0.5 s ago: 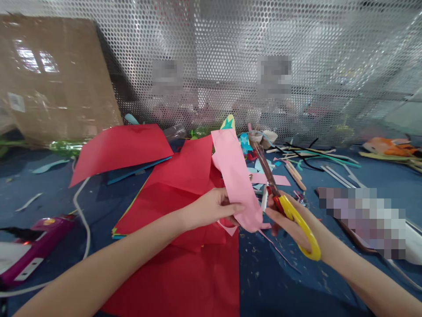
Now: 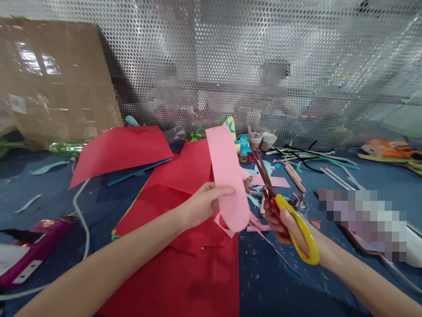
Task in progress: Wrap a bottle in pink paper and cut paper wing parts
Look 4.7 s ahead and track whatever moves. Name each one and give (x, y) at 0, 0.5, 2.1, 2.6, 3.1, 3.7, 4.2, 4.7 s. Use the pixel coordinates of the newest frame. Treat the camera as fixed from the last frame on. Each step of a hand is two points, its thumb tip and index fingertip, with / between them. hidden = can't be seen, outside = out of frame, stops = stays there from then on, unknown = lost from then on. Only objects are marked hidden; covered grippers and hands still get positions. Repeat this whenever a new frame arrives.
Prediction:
long pink paper cutout: (228, 179) (233, 183) (231, 226) (232, 227) (237, 231) (238, 236) (238, 229) (225, 217)
left hand: (239, 191)/(246, 185) (245, 199)/(247, 201) (235, 181)/(224, 197) (237, 182)/(220, 198) (237, 183)/(223, 200) (239, 184)/(233, 200) (239, 184)/(234, 198) (233, 180)/(227, 193)

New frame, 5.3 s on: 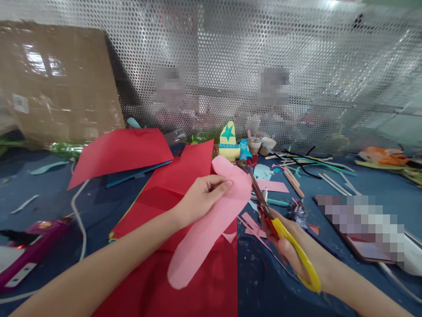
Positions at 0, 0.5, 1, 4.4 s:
long pink paper cutout: (210, 228) (211, 230) (208, 227) (197, 180)
left hand: (233, 183)/(227, 198) (236, 187)/(227, 203) (236, 185)/(226, 201) (232, 183)/(245, 187)
right hand: (277, 239)/(271, 240) (278, 240)/(259, 235) (279, 241)/(268, 239) (286, 246)/(260, 240)

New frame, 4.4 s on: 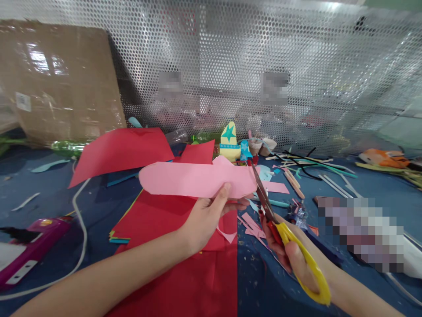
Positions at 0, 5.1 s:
long pink paper cutout: (198, 180) (216, 182)
scissors with yellow and red handles: (277, 226) (287, 212)
left hand: (233, 183)/(245, 187) (244, 194)/(248, 191)
right hand: (286, 246)/(260, 240) (257, 223)/(272, 222)

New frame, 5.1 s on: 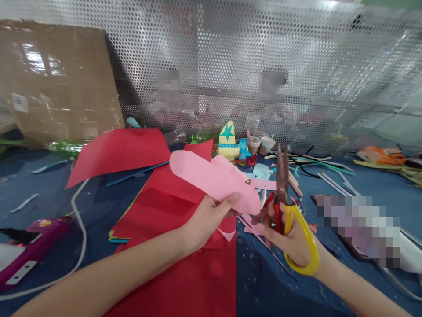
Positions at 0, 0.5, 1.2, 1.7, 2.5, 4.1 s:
long pink paper cutout: (214, 180) (235, 186) (235, 261) (238, 236) (238, 231) (235, 249)
scissors with yellow and red handles: (285, 210) (298, 195) (278, 204) (275, 212) (269, 225) (278, 217)
left hand: (242, 192)/(246, 189) (199, 161)/(226, 173) (261, 229)/(256, 240) (243, 192)/(244, 209) (240, 192)/(243, 208) (238, 195)/(238, 211)
right hand: (255, 220)/(270, 219) (271, 209)/(282, 206) (272, 214)/(267, 225) unknown

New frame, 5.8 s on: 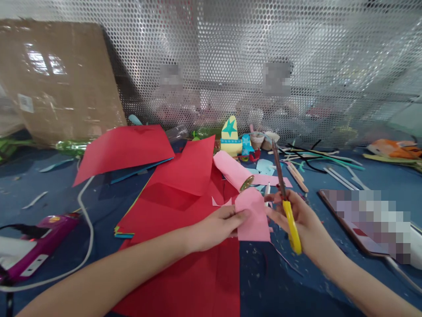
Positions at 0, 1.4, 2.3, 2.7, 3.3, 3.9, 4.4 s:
long pink paper cutout: (253, 217) (260, 217) (248, 197) (248, 198) (247, 199) (250, 187) (247, 193)
scissors with yellow and red handles: (286, 203) (296, 197) (278, 208) (276, 206) (270, 209) (285, 197) (275, 208)
right hand: (262, 212)/(276, 204) (266, 202)/(284, 197) (252, 221)/(267, 212) (252, 222)/(263, 208) (251, 226)/(260, 206) (259, 208)/(272, 202) (255, 218)/(265, 207)

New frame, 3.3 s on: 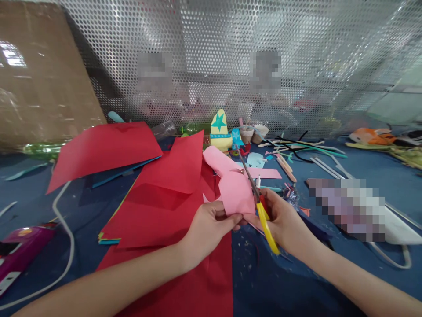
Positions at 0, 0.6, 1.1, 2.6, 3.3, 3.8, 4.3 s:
long pink paper cutout: (237, 194) (239, 182) (236, 188) (241, 199) (243, 216) (245, 220) (233, 184)
scissors with yellow and red handles: (259, 203) (274, 189) (264, 201) (269, 194) (264, 193) (259, 200) hidden
left hand: (246, 216)/(245, 218) (241, 204)/(238, 208) (245, 212)/(243, 208) (230, 210)/(236, 218) (219, 198)/(227, 215) (235, 203)/(235, 201) (217, 182)/(218, 185)
right hand: (241, 221)/(250, 200) (248, 203)/(262, 195) (245, 212)/(255, 201) (259, 194)/(259, 210) (245, 213)/(254, 207) (243, 219)/(253, 203) unknown

